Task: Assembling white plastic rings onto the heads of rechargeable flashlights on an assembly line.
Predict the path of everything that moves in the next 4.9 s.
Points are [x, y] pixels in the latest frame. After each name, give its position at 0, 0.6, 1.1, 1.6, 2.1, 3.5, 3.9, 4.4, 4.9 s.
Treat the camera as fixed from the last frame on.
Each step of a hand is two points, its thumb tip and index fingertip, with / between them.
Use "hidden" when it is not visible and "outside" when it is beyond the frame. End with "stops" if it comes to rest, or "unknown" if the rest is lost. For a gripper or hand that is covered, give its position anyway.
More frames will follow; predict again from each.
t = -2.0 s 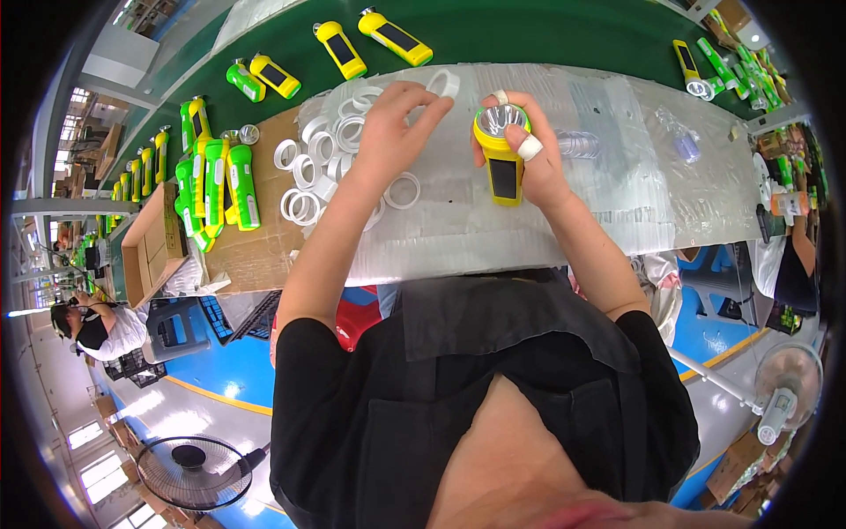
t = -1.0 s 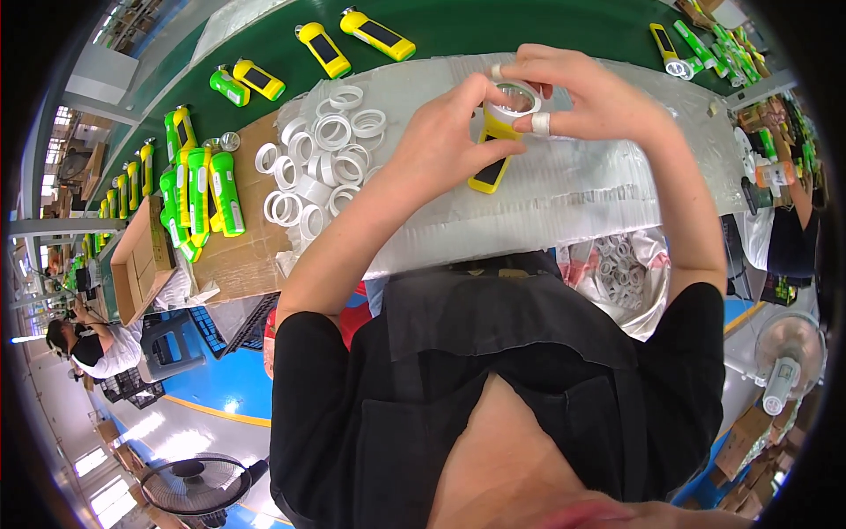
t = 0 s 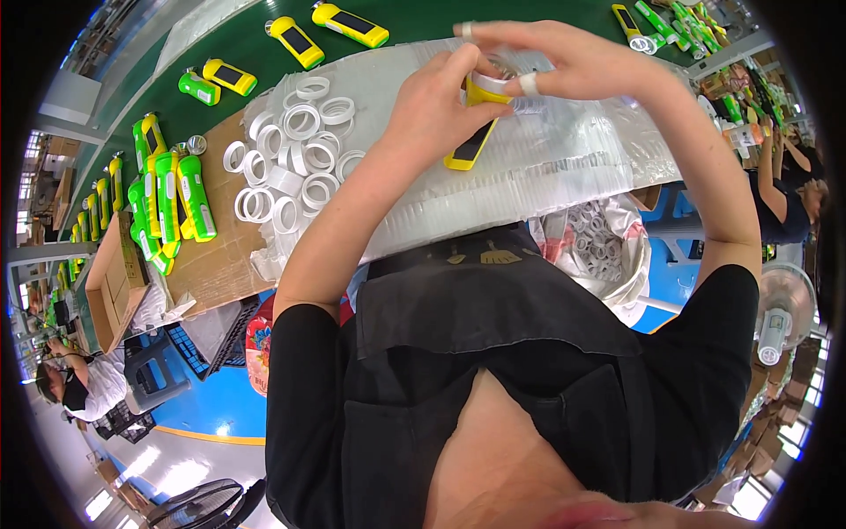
yellow and green flashlight: [475, 130] [471, 129] [467, 127] [459, 122] outside [623, 5] stops
yellow and green flashlight: [350, 24] [350, 24] [350, 24] [350, 24] [350, 24] [488, 176] [547, 172] [533, 163] [465, 182]
white plastic ring: [493, 75] [491, 72] [481, 75] [449, 84] [468, 49] hidden hidden hidden hidden
left hand: [505, 110]/[482, 76] [502, 107]/[477, 73] [489, 109]/[467, 74] [480, 100]/[449, 82] [475, 52]/[478, 6] [458, 116]/[479, 115] [499, 106]/[491, 76] [496, 121]/[510, 94] [447, 141]/[469, 122]
right hand: [488, 93]/[503, 57] [486, 87]/[505, 56] [480, 79]/[466, 25] [424, 161]/[435, 138] [463, 20]/outside [463, 137]/[440, 130] [553, 122]/[524, 114] [517, 125]/[491, 113] [453, 137]/[429, 137]

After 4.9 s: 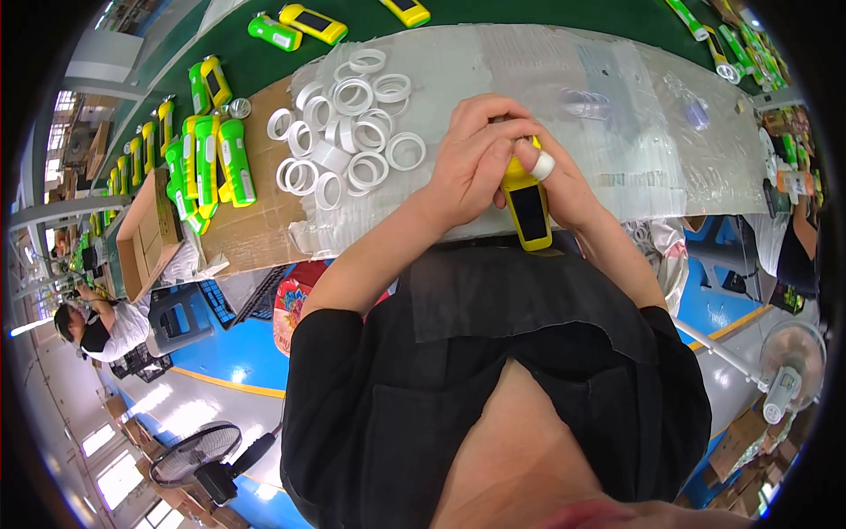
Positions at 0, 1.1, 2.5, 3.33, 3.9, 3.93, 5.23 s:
yellow and green flashlight: [526, 198] [531, 122] [546, 151] [572, 56] [718, 35] stops
yellow and green flashlight: [404, 9] [404, 9] [404, 9] [404, 9] outside outside [588, 181]
white plastic ring: hidden [497, 62] [558, 74] [659, 43] [708, 37] stops
left hand: [511, 143]/[536, 125] [504, 101]/[502, 68] [566, 119]/[552, 79] [546, 96]/[540, 53] [485, 24]/[478, 1] [496, 32]/[491, 6] [568, 93]/[568, 68]
right hand: [518, 140]/[491, 133] [504, 81]/[489, 54] [548, 84]/[557, 59] [571, 44]/[561, 33] [639, 4]/[646, 3] [620, 2]/[620, 4] [604, 122]/[575, 105]

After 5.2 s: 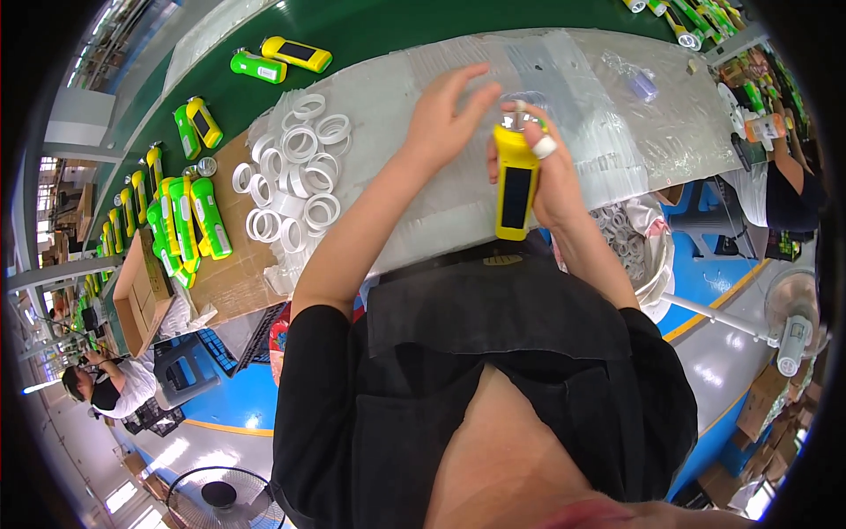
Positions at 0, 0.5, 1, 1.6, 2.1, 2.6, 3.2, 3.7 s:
yellow and green flashlight: [517, 181] [523, 180] [463, 196] [441, 129] [443, 136] [461, 139] [466, 147] [468, 149]
white plastic ring: hidden hidden hidden hidden [407, 78] [453, 92] [477, 96] [483, 101]
left hand: [492, 99]/[491, 74] [492, 120]/[504, 92] [435, 162]/[459, 131] [353, 123]/[342, 104] [425, 114]/[416, 85] [462, 137]/[454, 89] [490, 131]/[476, 89] [499, 131]/[483, 91]
right hand: [527, 119]/[500, 109] [525, 127]/[496, 117] [448, 155]/[430, 150] [435, 87]/[416, 78] [429, 99]/[415, 80] [477, 109]/[472, 67] [503, 106]/[478, 60] [517, 112]/[486, 78]

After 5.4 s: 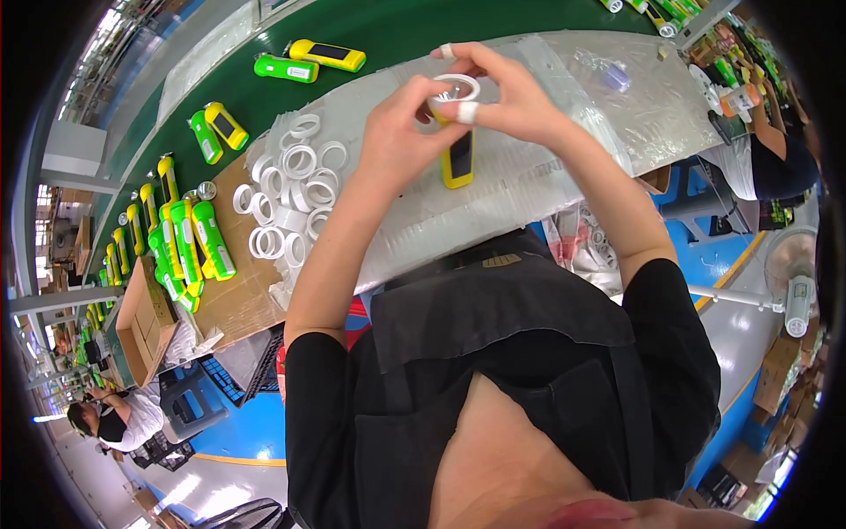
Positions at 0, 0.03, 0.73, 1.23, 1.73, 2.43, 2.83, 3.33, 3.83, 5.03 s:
yellow and green flashlight: [457, 148] [456, 146] [455, 67] outside stops
yellow and green flashlight: [328, 54] [328, 54] [328, 54] [343, 37] [474, 112] [483, 192] [544, 179] [476, 182] [407, 161] [416, 141]
white plastic ring: [453, 95] [452, 94] [452, 70] outside stops
left hand: [468, 120]/[449, 92] [464, 119]/[447, 90] [480, 89]/[470, 35] [385, 53]/[373, 47] [419, 76]/[413, 53] [477, 136]/[499, 118] [496, 121]/[490, 89] [442, 148]/[458, 123] [392, 136]/[384, 98] [421, 138]/[415, 104]
right hand: [453, 106]/[442, 42] [447, 107]/[437, 44] [448, 85]/[426, 52] outside [466, 82]/[442, 88] [469, 136]/[447, 132] [542, 129]/[518, 124] [458, 145]/[441, 143] [412, 127]/[392, 117] [435, 111]/[415, 71]

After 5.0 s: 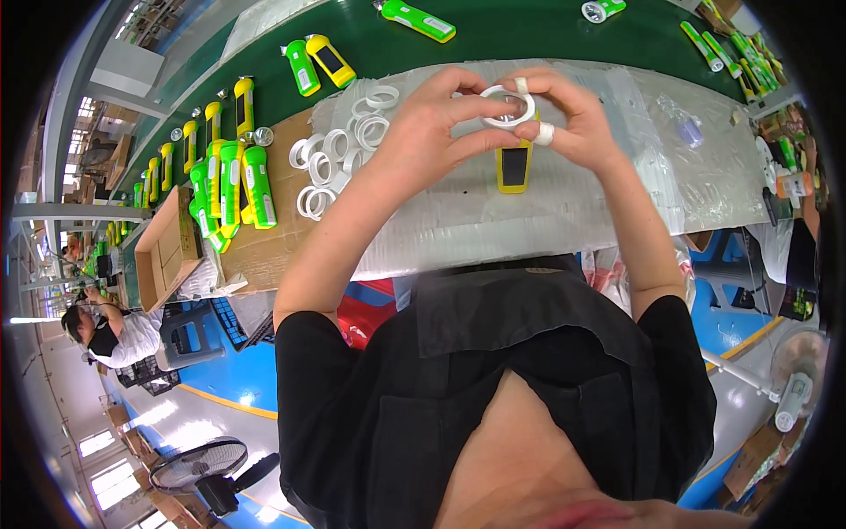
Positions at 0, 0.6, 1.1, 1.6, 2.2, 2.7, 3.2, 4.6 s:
yellow and green flashlight: [513, 151] [529, 159] [528, 160] [528, 164] [525, 159] [523, 160] [517, 147] [627, 31]
green flashlight: [418, 20] [418, 20] [418, 20] [418, 20] [418, 20] [418, 20] [418, 20] [528, 50]
white plastic ring: [506, 106] [549, 113] [554, 113] [549, 115] [547, 98] [543, 100] [519, 103] [638, 40]
left hand: [505, 144]/[508, 108] [556, 146]/[545, 111] [555, 145]/[550, 111] [558, 143]/[546, 107] [558, 137]/[546, 102] [557, 135]/[547, 103] [528, 128]/[516, 97] [554, 99]/[549, 76]
right hand: [526, 122]/[515, 77] [556, 132]/[556, 97] [547, 122]/[559, 89] [550, 125]/[553, 101] [546, 117]/[558, 84] [534, 106]/[566, 84] [490, 169]/[507, 138] [537, 33]/[521, 50]

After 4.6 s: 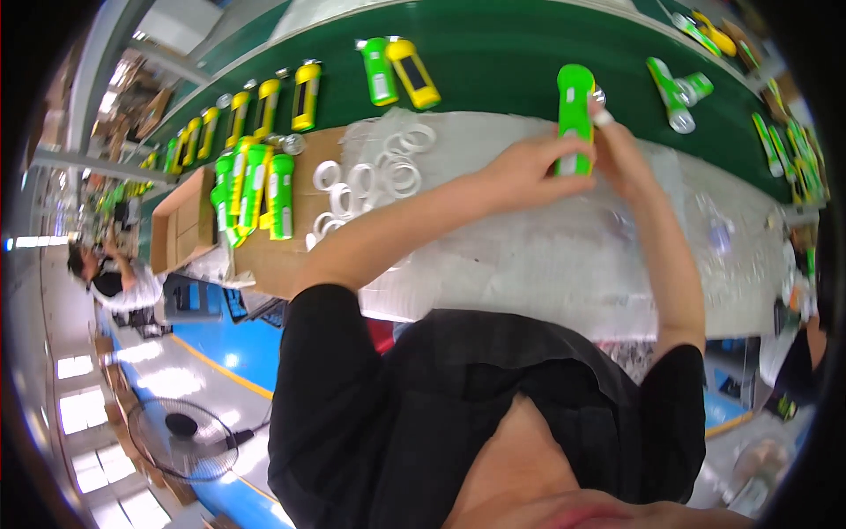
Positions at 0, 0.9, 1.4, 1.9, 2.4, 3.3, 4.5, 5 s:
green flashlight: [575, 119] [544, 336] [607, 329] [549, 304] [530, 225] [532, 233] [556, 244] [550, 250]
white plastic ring: hidden hidden hidden hidden hidden [525, 166] [592, 177] [583, 187]
left hand: [586, 185]/[589, 157] [565, 274]/[594, 266] [600, 226]/[604, 191] [536, 243]/[568, 223] [469, 133]/[457, 93] [524, 207]/[533, 173] [590, 214]/[592, 179] [589, 220]/[582, 183]
right hand: [589, 103]/[568, 113] [549, 262]/[538, 228] [641, 274]/[618, 247] [547, 246]/[531, 228] [535, 177]/[530, 151] [536, 182]/[531, 140] [583, 178]/[626, 173] [571, 202]/[593, 157]

